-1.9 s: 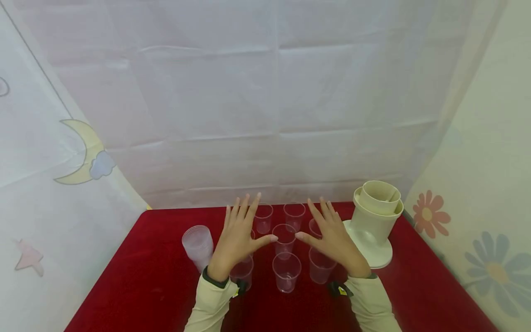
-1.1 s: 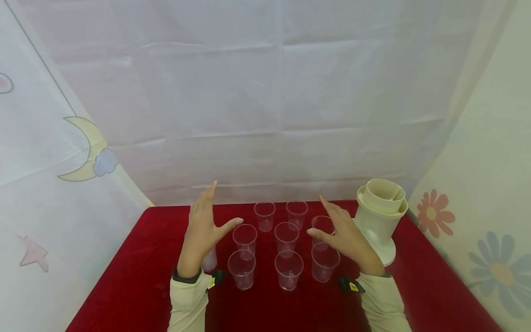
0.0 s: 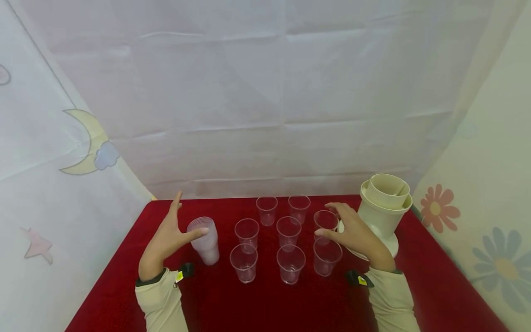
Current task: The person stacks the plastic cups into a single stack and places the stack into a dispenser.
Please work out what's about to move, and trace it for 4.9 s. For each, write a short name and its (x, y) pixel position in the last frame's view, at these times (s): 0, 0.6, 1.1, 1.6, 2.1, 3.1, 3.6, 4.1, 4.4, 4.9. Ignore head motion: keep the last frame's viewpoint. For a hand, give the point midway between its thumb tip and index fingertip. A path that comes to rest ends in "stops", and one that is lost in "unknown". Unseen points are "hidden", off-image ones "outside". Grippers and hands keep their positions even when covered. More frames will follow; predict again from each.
stack of translucent plastic cups: (204, 241) (204, 241) (204, 241) (206, 229) (205, 232) (210, 236) (206, 237) stops
clear plastic cup: (326, 256) (326, 256) (326, 256) (326, 256) (326, 256) (325, 253) (330, 247) (338, 231) (337, 220) (326, 213)
left hand: (197, 211) (201, 225) (204, 229) (208, 230) (211, 231) (217, 231) stops
right hand: (328, 221) (336, 237) (335, 248) (335, 247) (342, 252) (333, 251) (337, 245) (347, 230) (347, 220) (336, 212)

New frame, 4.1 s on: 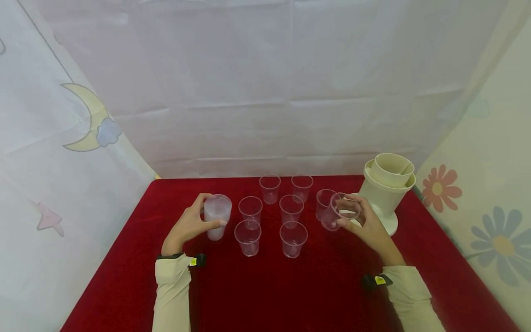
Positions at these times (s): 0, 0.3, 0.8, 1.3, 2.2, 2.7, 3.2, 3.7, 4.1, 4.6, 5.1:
clear plastic cup: (341, 211) (341, 201) (329, 193) (328, 188) (308, 186) (296, 185) (288, 186) (278, 186) (269, 186) (257, 188) (245, 188)
right hand: (349, 210) (350, 200) (339, 193) (337, 187) (317, 184) (304, 183) (297, 183) (286, 183) (277, 184) (265, 185) (252, 186)

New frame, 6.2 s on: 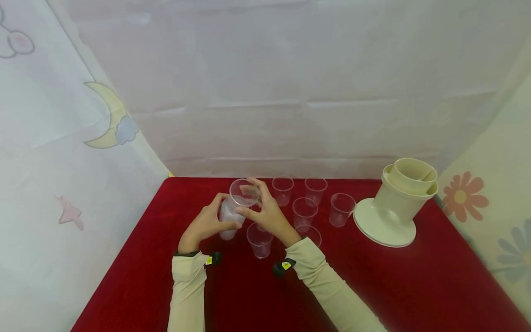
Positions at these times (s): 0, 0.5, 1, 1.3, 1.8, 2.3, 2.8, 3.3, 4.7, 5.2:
clear plastic cup: (241, 197) (240, 202) (234, 211) hidden hidden hidden hidden hidden hidden hidden
right hand: (249, 195) (249, 199) (250, 202) (259, 202) (281, 199) (298, 200) (306, 203) (314, 211) (314, 230) (311, 236)

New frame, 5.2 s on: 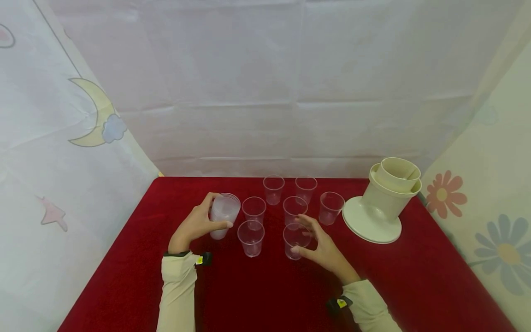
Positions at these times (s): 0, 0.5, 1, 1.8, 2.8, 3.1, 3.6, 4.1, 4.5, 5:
clear plastic cup: (295, 241) (295, 241) (294, 241) (292, 238) (289, 225) (289, 219) (285, 210) (278, 205) (271, 200) (261, 193)
right hand: (301, 233) (299, 237) (297, 237) (295, 234) (295, 220) (294, 215) (290, 205) (283, 200) (276, 197) (266, 189)

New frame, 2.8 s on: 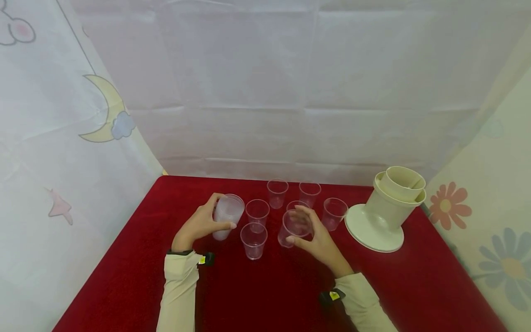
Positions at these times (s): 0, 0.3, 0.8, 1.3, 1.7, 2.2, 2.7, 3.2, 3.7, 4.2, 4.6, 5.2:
clear plastic cup: (294, 228) (293, 222) (290, 212) (284, 207) (278, 202) (268, 194) (259, 192) (252, 191) (244, 194) (239, 198) (235, 203) (231, 210)
right hand: (299, 224) (298, 219) (294, 208) (288, 203) (281, 200) (272, 191) (263, 189) (255, 188) (248, 189) (244, 194) (241, 198) (245, 202)

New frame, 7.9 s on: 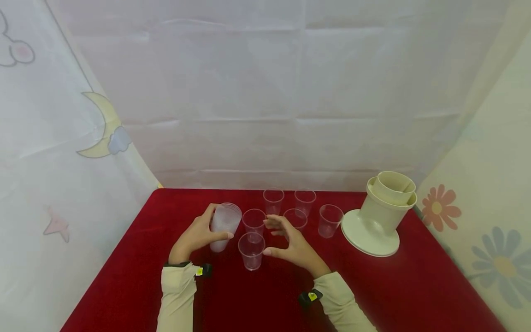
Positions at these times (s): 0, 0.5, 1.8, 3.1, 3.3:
clear plastic cup: (251, 251) (251, 251) (251, 250) (259, 238) (260, 233)
right hand: (271, 234) (267, 240) (256, 246) (265, 234) (268, 228)

